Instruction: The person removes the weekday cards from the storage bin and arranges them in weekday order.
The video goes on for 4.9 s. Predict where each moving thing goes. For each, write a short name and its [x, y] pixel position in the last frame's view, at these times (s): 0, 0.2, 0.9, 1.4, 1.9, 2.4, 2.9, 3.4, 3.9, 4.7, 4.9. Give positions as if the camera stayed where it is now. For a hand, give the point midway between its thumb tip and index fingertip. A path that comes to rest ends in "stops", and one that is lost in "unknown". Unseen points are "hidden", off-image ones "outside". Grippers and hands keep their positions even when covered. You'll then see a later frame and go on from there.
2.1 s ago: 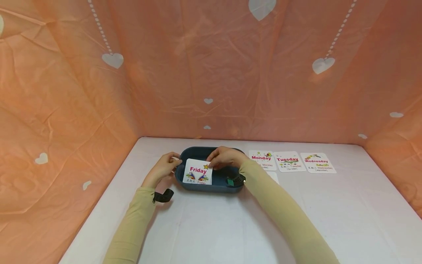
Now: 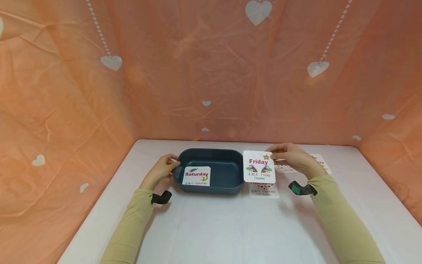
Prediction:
Friday flashcard: [259, 166] [272, 169] [296, 185] stops
right hand: [266, 155] [277, 159] [297, 174] [301, 176] [300, 179] [299, 179] [300, 178] [299, 178] [299, 178] [299, 170] [292, 163]

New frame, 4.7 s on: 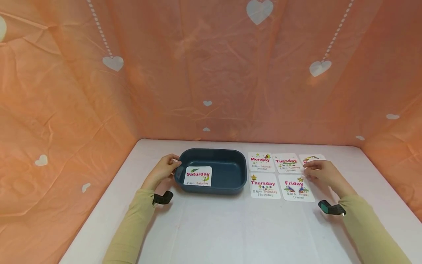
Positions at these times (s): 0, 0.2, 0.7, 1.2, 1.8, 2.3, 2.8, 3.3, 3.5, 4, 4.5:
right hand: [301, 171] [294, 163] [269, 153] [242, 152] [221, 156] [214, 161] [210, 162] [207, 162] [206, 164] [207, 167] [208, 168]

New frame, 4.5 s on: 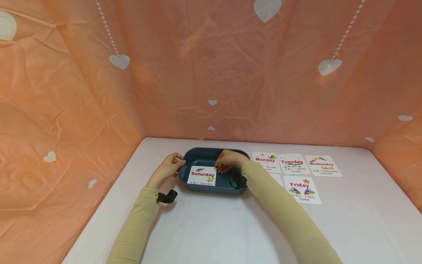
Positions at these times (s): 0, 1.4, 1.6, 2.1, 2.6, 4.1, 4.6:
Saturday flashcard: [202, 176] [203, 176] [203, 176] [204, 176] [205, 173] [212, 164] hidden
right hand: [213, 167] [212, 172] [212, 173] [212, 173] [214, 172] [219, 156] unknown

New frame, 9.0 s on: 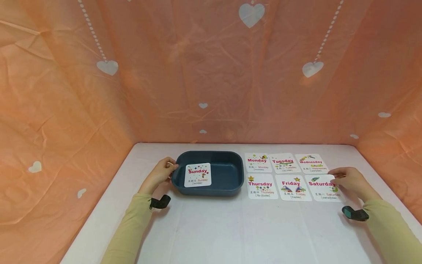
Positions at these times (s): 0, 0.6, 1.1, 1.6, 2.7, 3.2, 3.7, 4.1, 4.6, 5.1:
right hand: [328, 179] [328, 179] [322, 163] [295, 152] [235, 148] [222, 156] [214, 158] [211, 159] [208, 161] [206, 163]

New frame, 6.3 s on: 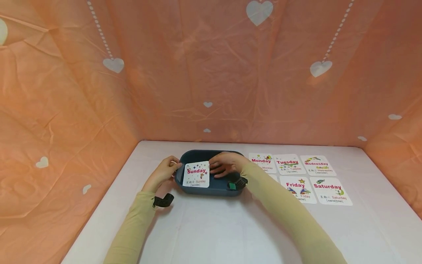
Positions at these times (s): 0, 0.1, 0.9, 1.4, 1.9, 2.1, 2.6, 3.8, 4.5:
Sunday flashcard: [196, 175] [196, 175] [199, 173] [213, 162] [246, 158] [262, 164] [282, 198] [273, 216] hidden
right hand: [205, 164] [205, 164] [206, 164] [222, 153] [257, 149] [272, 156] [291, 188] [281, 207] unknown

